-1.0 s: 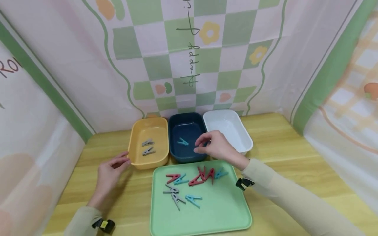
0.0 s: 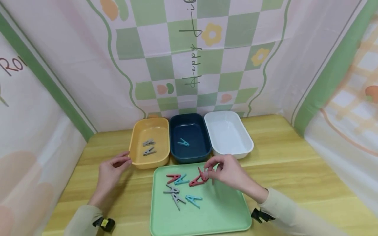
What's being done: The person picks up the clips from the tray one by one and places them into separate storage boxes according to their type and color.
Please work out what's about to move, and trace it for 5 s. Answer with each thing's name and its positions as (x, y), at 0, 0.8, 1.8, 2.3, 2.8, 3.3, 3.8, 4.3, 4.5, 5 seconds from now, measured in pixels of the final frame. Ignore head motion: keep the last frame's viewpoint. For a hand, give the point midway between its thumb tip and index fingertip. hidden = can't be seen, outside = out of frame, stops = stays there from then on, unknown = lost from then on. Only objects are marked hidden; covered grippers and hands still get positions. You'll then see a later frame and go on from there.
teal clothespin: (193, 200) (193, 200) (193, 200) (193, 200) (193, 200) (193, 200) (194, 199) (197, 193) (197, 190) (198, 181)
right hand: (213, 172) (215, 179) (206, 192) (206, 197) (205, 201) (206, 204) (206, 202) (209, 194) (209, 190) (211, 181)

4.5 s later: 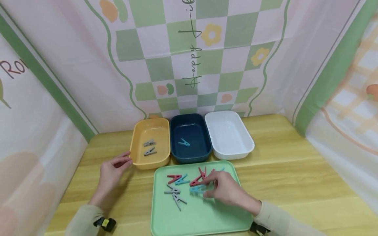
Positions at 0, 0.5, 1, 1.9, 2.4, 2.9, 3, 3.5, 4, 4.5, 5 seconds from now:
teal clothespin: (198, 190) (198, 181) (199, 167) (190, 143) (186, 142) (183, 141) (183, 141) (182, 143) (186, 149) stops
right hand: (209, 190) (211, 181) (212, 168) (203, 143) (197, 141) (195, 140) (194, 140) (193, 141) (193, 137) (194, 141) (199, 147)

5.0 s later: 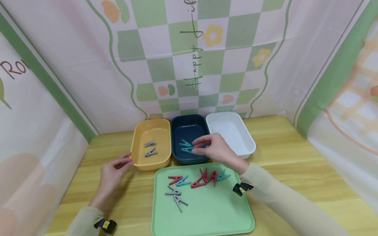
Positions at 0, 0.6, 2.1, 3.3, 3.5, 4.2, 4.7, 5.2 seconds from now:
right hand: (200, 148) (210, 160) (227, 169) (232, 172) (232, 172) (233, 177) stops

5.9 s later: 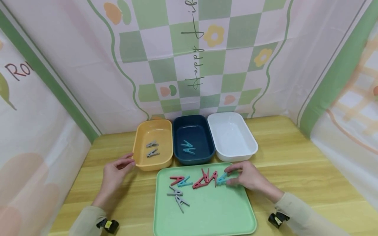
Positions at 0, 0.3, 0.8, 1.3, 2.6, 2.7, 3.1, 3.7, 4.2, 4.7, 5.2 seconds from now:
teal clothespin: (223, 179) (221, 176) (218, 173) (210, 161) (196, 135) (194, 133) (188, 129) (186, 130) (185, 129) (188, 139) (188, 139)
right hand: (234, 178) (232, 175) (230, 170) (222, 160) (207, 133) (205, 132) (199, 128) (196, 128) (195, 128) (199, 127) (201, 127)

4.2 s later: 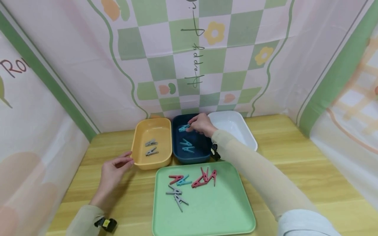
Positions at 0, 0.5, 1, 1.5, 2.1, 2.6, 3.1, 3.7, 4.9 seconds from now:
teal clothespin: (184, 128) (188, 138) stops
right hand: (194, 127) (198, 126) (200, 126) (207, 135) (215, 156) (220, 169) (222, 172) (222, 175) (222, 178)

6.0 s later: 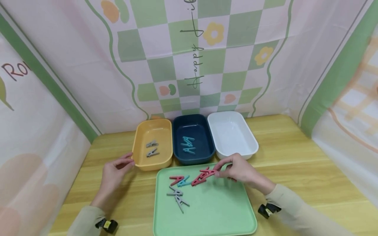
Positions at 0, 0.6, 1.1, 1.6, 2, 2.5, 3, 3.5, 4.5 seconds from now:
red clothespin: (208, 173) (217, 154) (224, 137) (226, 128) (225, 127) (222, 131) (223, 138) stops
right hand: (223, 173) (231, 155) (238, 139) (239, 129) (237, 128) (235, 130) (236, 134) (233, 133) (229, 153)

